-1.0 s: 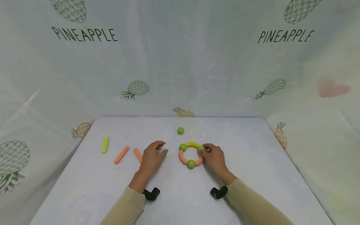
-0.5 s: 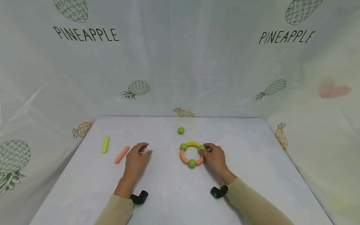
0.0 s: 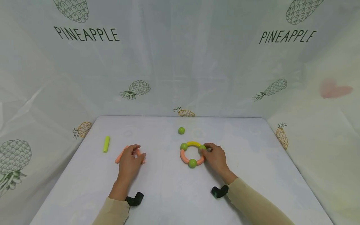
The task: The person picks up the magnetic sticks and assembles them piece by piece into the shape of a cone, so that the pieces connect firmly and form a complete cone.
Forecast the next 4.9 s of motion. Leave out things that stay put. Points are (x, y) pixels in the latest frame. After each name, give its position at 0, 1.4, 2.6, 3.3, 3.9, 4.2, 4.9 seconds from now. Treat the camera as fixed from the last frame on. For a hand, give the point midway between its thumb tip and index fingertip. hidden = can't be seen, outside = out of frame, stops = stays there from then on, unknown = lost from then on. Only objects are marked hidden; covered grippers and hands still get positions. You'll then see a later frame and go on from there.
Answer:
pink magnetic stick: (140, 156) (146, 151) (160, 141) (182, 138) (183, 139) (183, 139) (186, 137)
left hand: (141, 152) (144, 154) (160, 144) (182, 140) (184, 143) stops

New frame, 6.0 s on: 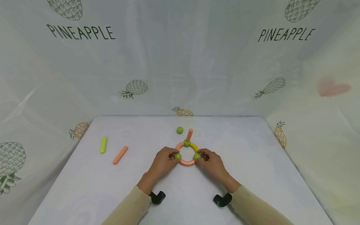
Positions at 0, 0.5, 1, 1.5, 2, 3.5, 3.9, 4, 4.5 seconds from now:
pink magnetic stick: (120, 155) (120, 155) (120, 155) (121, 154) (127, 153) (156, 147) (170, 147) (173, 148) (176, 149)
left hand: (180, 158) (159, 151) (125, 150) (119, 156) (124, 156) (155, 149) (170, 150) (173, 150) (178, 151)

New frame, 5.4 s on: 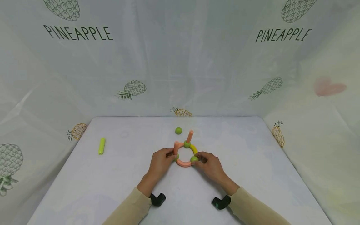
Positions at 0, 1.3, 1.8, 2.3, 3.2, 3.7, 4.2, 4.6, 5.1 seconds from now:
pink magnetic stick: (190, 136) (193, 143) (197, 147) stops
pink magnetic stick: (176, 148) (174, 144) (178, 141) stops
lime green magnetic stick: (102, 146) (102, 146) (102, 146) (102, 146) (102, 145) (108, 148) (108, 148) (108, 146) (110, 142)
left hand: (177, 155) (173, 151) (169, 152) (142, 145) (98, 144) (98, 148) (104, 151) (105, 149) (107, 144)
right hand: (194, 162) (192, 149) (194, 154) stops

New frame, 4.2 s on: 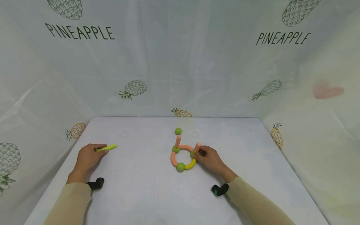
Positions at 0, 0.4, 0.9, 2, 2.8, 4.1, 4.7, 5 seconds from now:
pink magnetic stick: (197, 148) (197, 148) (197, 149) (196, 149) (196, 149) (189, 158) stops
lime green magnetic stick: (107, 148) (108, 146) (110, 142) (156, 151) (181, 158) (170, 157) stops
left hand: (103, 151) (104, 149) (106, 144) (156, 154) (182, 161) (171, 164) stops
right hand: (195, 156) (195, 157) (195, 156) (194, 155) (194, 156) (189, 166) (193, 162) (191, 146)

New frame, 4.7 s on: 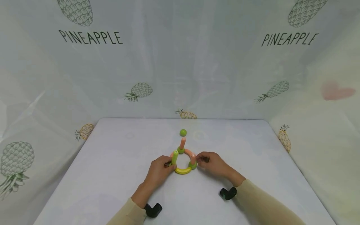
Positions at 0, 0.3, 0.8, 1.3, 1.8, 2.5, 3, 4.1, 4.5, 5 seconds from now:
green magnetic ball: (183, 133) (183, 133) (183, 133) (182, 134) (182, 134) (189, 130) (190, 131) (185, 138) (183, 143) (182, 144)
right hand: (198, 164) (196, 147) (188, 131) (183, 132) (182, 135) (189, 131) (190, 132) (184, 140) (182, 145) (183, 145)

